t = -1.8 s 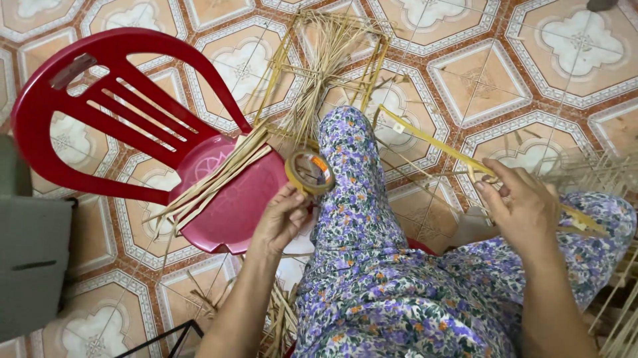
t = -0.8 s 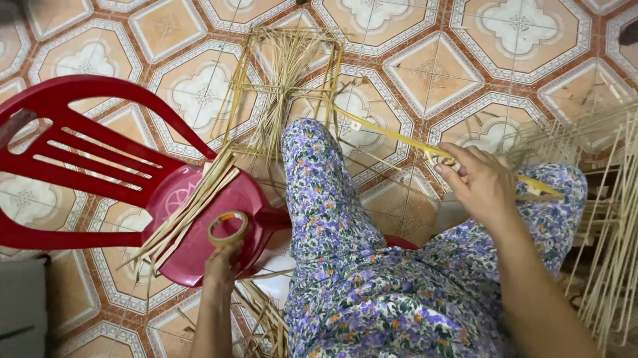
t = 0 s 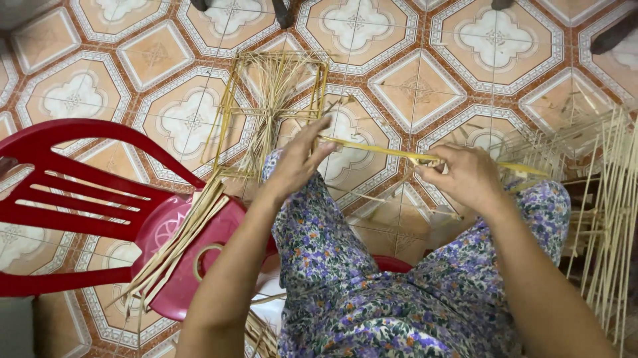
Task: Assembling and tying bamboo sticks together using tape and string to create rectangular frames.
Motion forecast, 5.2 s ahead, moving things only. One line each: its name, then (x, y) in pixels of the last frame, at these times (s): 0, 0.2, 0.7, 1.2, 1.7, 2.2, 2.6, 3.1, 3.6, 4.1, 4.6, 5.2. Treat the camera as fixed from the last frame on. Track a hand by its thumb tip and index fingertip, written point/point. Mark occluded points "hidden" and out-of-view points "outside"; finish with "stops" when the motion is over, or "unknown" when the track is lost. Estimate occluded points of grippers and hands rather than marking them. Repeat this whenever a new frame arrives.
yellow rectangular frame: (419, 157) (425, 143) (419, 134) (411, 123) (409, 122) (409, 116) (420, 149) (422, 158) (415, 167) (403, 186) (385, 153) (429, 99)
left hand: (329, 144)/(324, 114) (348, 128)/(349, 121) (363, 123)/(349, 133) (362, 111)/(344, 118) (374, 114)/(349, 120) (371, 106)/(345, 111) (330, 123)/(336, 135) (319, 134)/(329, 141) (314, 137)/(329, 143) (282, 118)/(296, 143) (184, 88)/(242, 134) (341, 128)/(338, 76)
right hand: (419, 168)/(429, 158) (421, 156)/(433, 148) (410, 141)/(432, 146) (408, 127)/(426, 136) (407, 124)/(427, 131) (400, 115)/(423, 130) (441, 149)/(451, 127) (536, 133)/(496, 150) (508, 183)/(497, 192) (526, 225)/(515, 242) (449, 127)/(431, 134) outside

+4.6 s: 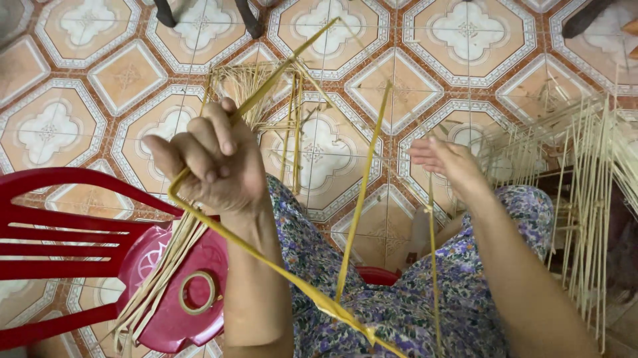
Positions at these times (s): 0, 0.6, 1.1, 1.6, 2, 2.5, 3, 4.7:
yellow rectangular frame: (364, 184) (408, 115) (388, 108) (394, 139) (391, 159) (400, 213) (424, 208) hidden
left hand: (146, 141)/(213, 178) (301, 195)/(296, 134) (341, 0)/outside (377, 132)/(364, 118) (397, 170)/(382, 158) (400, 223)/(389, 216) (407, 224)/(411, 206) outside
right hand: (432, 137)/(415, 145) (387, 17)/(373, 2) (380, 111)/(360, 101) (466, 134)/(443, 132) (500, 185)/(490, 180) (506, 206)/(496, 213) (536, 205)/(522, 222) unknown

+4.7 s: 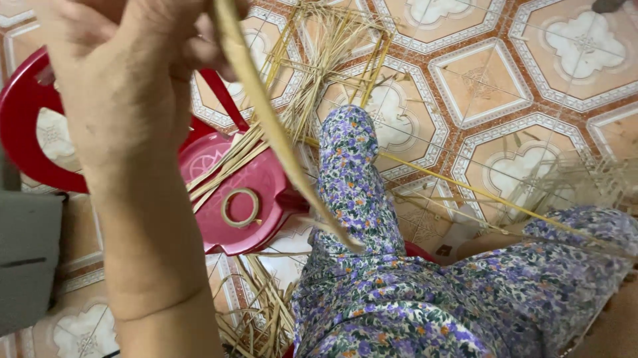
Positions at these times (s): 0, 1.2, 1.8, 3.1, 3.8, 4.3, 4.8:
flat dried straw strip: (274, 129) (427, 228) (382, 212) (388, 184) (384, 83) (383, 133) (388, 137)
left hand: outside (372, 160)/(378, 158) (360, 177)/(366, 168) (384, 171)/(383, 166) (371, 166)/(373, 176) (376, 150)/(376, 167) (380, 155)/(369, 174)

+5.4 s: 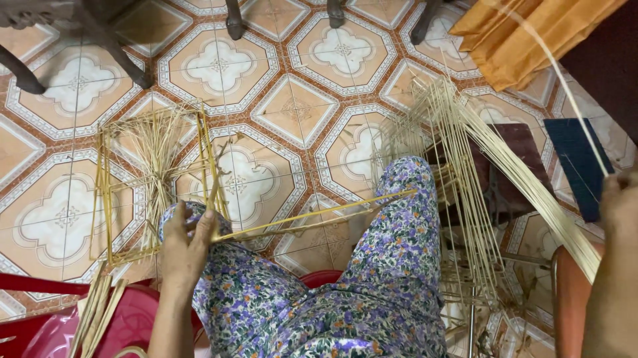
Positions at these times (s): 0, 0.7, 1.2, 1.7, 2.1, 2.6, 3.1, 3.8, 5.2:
flat dried straw strip: (214, 194) (221, 225) stops
long thin white bamboo strand: (568, 94) (523, 148) (474, 206) (410, 187) (326, 275) (327, 322) (313, 315) (315, 309) (328, 230)
left hand: (210, 212)/(184, 206) (309, 238)/(317, 228) (331, 175)/(343, 152) (316, 173)/(333, 152) (217, 178)/(237, 164) (207, 172)/(227, 150) (190, 163)/(195, 140) (124, 124)/(135, 94) outside

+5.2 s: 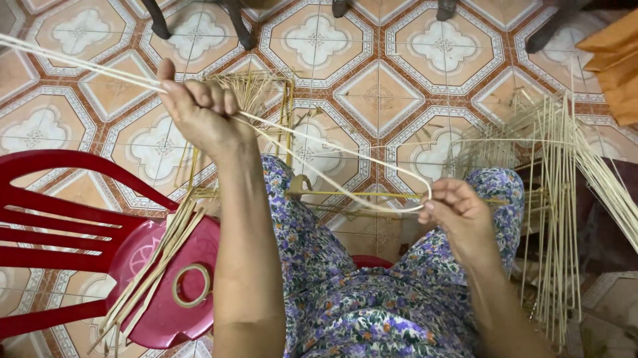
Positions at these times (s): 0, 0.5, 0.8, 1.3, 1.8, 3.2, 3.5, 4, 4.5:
yellow rectangular frame: (394, 196) (394, 196) (394, 196) (394, 196) (394, 196) (404, 197) (405, 194) (429, 203) (417, 202)
flat dried straw strip: (299, 183) (299, 183) (299, 183) (311, 140) (260, 86) (322, 205) (337, 202) (352, 164) hidden
long thin white bamboo strand: (419, 207) (371, 156) (430, 144) (422, 106) (474, 200) (489, 198) (488, 195) (493, 202) (496, 196)
left hand: (161, 87)/(166, 59) (196, 91)/(216, 74) (274, 170)/(275, 176) (309, 180)/(307, 175) (286, 138)/(293, 114) (309, 194)/(307, 192) (305, 193)/(310, 184) (322, 198)/(317, 191) (322, 188)/(316, 200)
right hand: (427, 204)/(426, 189) (490, 163)/(499, 155) (523, 147)/(539, 140) (448, 136)/(461, 126) (365, 150)/(371, 142) (327, 213)/(330, 195) (342, 199)/(338, 208) (364, 163)/(343, 162) (333, 216)/(340, 178)

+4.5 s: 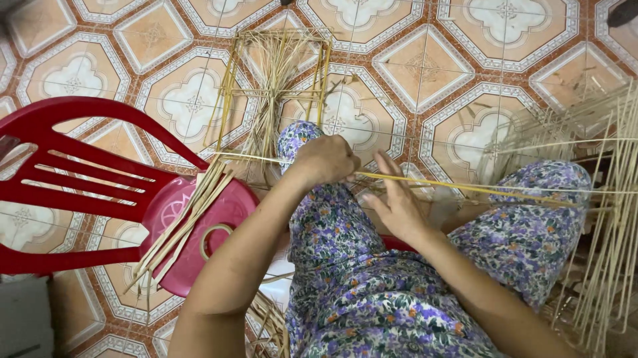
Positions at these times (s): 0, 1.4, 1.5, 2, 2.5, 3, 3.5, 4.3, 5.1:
yellow rectangular frame: (464, 187) (426, 187) (421, 183) (461, 186) (463, 187) (445, 184) (443, 191) (443, 194) (456, 189)
flat dried straw strip: hidden (447, 172) (451, 103) (370, 183) (392, 207) (455, 117) (389, 157) (359, 187) (375, 226)
long thin white bamboo strand: (558, 190) (341, 89) (325, 88) (363, 101) (257, 156) (251, 155) (438, 138) outside outside
left hand: (358, 162)/(349, 174) (360, 157)/(358, 157) (368, 170)/(357, 162) (363, 166)/(358, 156) (351, 150)/(359, 105) (345, 166)/(355, 169) (367, 172)/(359, 187) (363, 185)/(354, 187) (377, 175)/(366, 191)
right hand: (365, 193)/(377, 154) (444, 161)/(410, 158) (460, 132)/(415, 133) (370, 196)/(372, 178) (399, 222)/(389, 229) (461, 109)/(423, 111) (497, 118)/(471, 111) (563, 154)/(557, 132) unknown

